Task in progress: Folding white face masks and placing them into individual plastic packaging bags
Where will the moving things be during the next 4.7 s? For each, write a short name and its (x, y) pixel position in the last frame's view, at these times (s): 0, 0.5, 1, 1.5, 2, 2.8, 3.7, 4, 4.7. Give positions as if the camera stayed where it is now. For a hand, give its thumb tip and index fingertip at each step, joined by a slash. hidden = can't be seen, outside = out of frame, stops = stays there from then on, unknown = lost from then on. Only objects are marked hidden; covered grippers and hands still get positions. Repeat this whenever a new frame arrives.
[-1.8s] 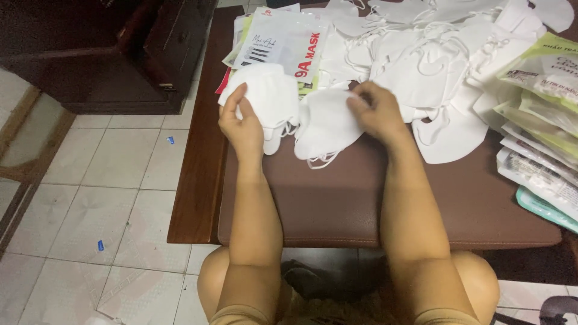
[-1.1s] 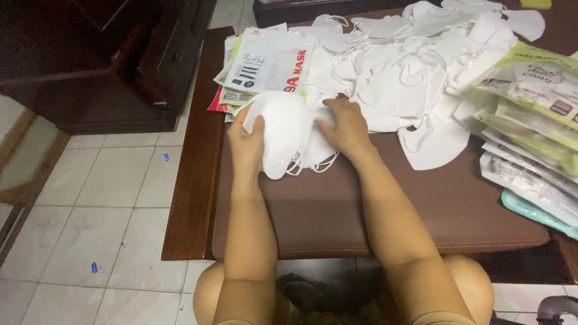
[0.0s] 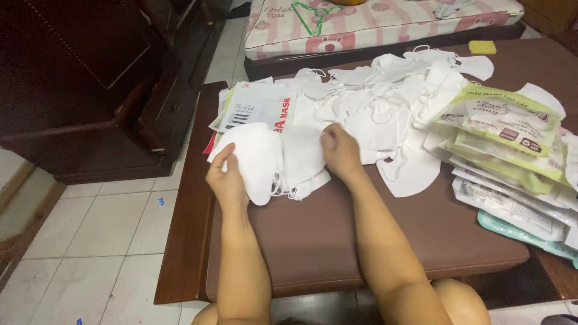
stack of white face masks: (254, 157) (280, 176) (262, 166) (260, 160) (273, 178) (296, 178) (300, 169) (300, 167) (273, 148)
white face mask: (303, 155) (291, 166) hidden hidden hidden hidden hidden hidden hidden
white face mask: hidden hidden hidden hidden hidden (341, 154) (303, 161) hidden hidden
left hand: (232, 155)/(232, 145) (266, 152)/(267, 150) (251, 157)/(221, 141) (241, 160)/(241, 144) (263, 153)/(260, 149) (276, 155)/(281, 164) (292, 167)/(277, 147) (290, 161)/(268, 127) (266, 155)/(262, 145)
right hand: (325, 137)/(324, 136) (313, 140)/(312, 134) (300, 174)/(309, 153) (335, 144)/(336, 136) (339, 145)/(335, 135) (348, 131)/(352, 119) (303, 150)/(314, 127) (306, 148)/(315, 124) (358, 149)/(368, 121)

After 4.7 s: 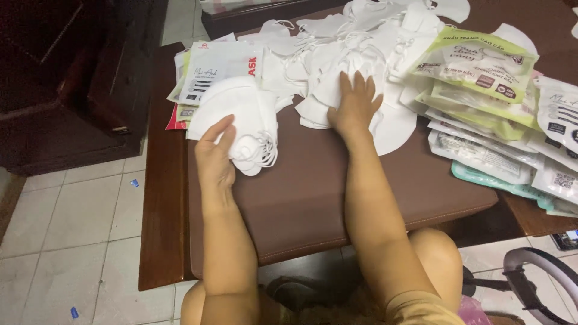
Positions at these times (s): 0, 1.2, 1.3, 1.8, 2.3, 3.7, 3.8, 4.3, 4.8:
stack of white face masks: (239, 119) (259, 135) (262, 136) (252, 131) (247, 135) (250, 138) (250, 137) (258, 134) (275, 142)
white face mask: hidden (345, 79) (344, 79) (298, 117) hidden hidden hidden hidden hidden
left hand: (233, 127)/(226, 117) (252, 131)/(212, 99) (252, 134)/(227, 106) (233, 118)/(246, 121) (235, 130)/(209, 116) unknown
right hand: (334, 111)/(343, 78) (338, 109)/(347, 81) (347, 105)/(350, 80) (314, 100)/(312, 98) (297, 139)/(273, 96) (270, 156)/(266, 128) (271, 154)/(269, 134) (279, 148)/(278, 136) (289, 148)/(289, 135)

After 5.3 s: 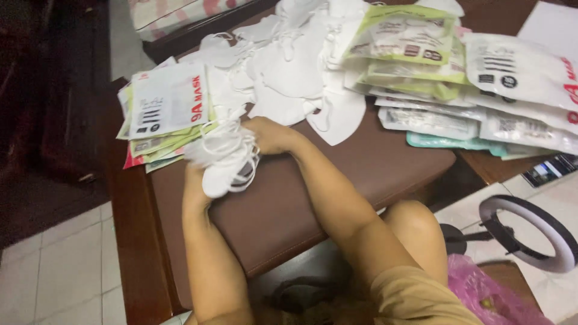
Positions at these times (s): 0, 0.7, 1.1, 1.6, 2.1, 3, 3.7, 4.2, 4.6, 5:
stack of white face masks: (224, 155) (220, 147) (185, 143) (190, 145) stops
left hand: (244, 171)/(217, 143) (234, 155)/(213, 144) (171, 139)/(173, 131) (171, 140)/(188, 130) stops
right hand: (243, 155)/(241, 142) (246, 163)/(241, 147) (237, 140)/(228, 118) (224, 129)/(223, 120) (222, 130)/(217, 96) (222, 126)/(215, 111) (221, 121)/(219, 117) (223, 132)/(216, 122) (224, 140)/(216, 123) (221, 144)/(212, 111)

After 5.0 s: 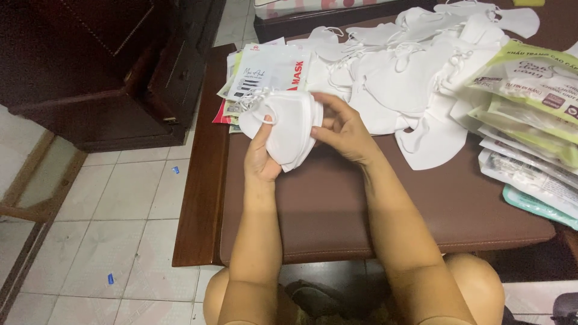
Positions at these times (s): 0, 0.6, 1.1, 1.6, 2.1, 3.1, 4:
left hand: (267, 117)/(278, 111) (266, 117)/(277, 111) (267, 118)/(277, 111) (266, 118)/(277, 112) (268, 118)/(278, 112) (269, 119)/(276, 112) (303, 130)/(285, 121)
right hand: (310, 133)/(312, 100) (310, 122)/(306, 120) (313, 119)/(312, 102) (312, 120)/(314, 94) (311, 127)/(312, 105) (311, 122)/(308, 107) (322, 121)/(336, 93)

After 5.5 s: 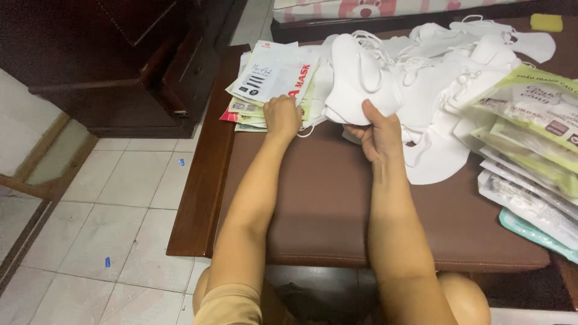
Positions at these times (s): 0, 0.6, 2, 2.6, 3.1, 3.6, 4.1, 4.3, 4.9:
stack of white face masks: (359, 86) (362, 85) (346, 128) (331, 183) (336, 191) (334, 182) hidden hidden hidden
white 9A MASK plastic bag: (274, 76) (276, 79) (236, 179) (294, 179) (296, 159) (312, 159) (328, 161) (344, 151) (336, 148)
left hand: (300, 107)/(294, 104) (289, 117)/(281, 107) (268, 179)/(264, 176) (312, 182)/(310, 174) (312, 171)/(314, 162) (324, 181)/(329, 169) (342, 194)/(350, 181) (327, 192)/(326, 179) (305, 185)/(310, 190)
right hand: (367, 100)/(372, 99) (369, 103)/(373, 100) (350, 137)/(358, 134) (348, 190)/(348, 177) (350, 196)/(344, 176) (337, 186)/(344, 166) (332, 187)/(337, 170) (334, 185)/(333, 170) (337, 189)/(335, 176)

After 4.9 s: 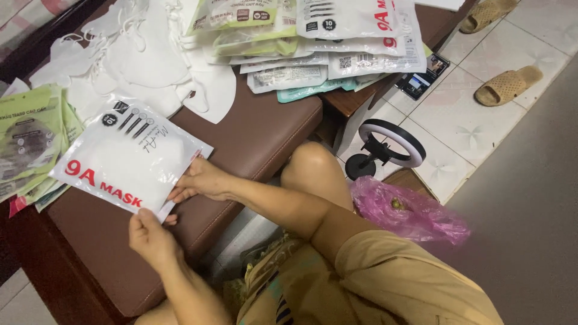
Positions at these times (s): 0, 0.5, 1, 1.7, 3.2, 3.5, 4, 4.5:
white 9A MASK plastic bag: (131, 158) (132, 169) (119, 190) (125, 212) (193, 212) (253, 101) (333, 4) (312, 8)
left hand: (142, 211)/(153, 209) (160, 215)/(165, 214) (172, 210)/(175, 211) (177, 228)/(179, 238) (186, 246)/(184, 243) (219, 230)/(214, 220) (200, 243)/(200, 231) (177, 236)/(176, 225)
right hand: (176, 186)/(167, 176) (172, 181)/(165, 169) (175, 190)/(165, 182) (197, 175)/(174, 146) (234, 211)/(221, 199) (277, 101)/(294, 95) outside (290, 8)/outside

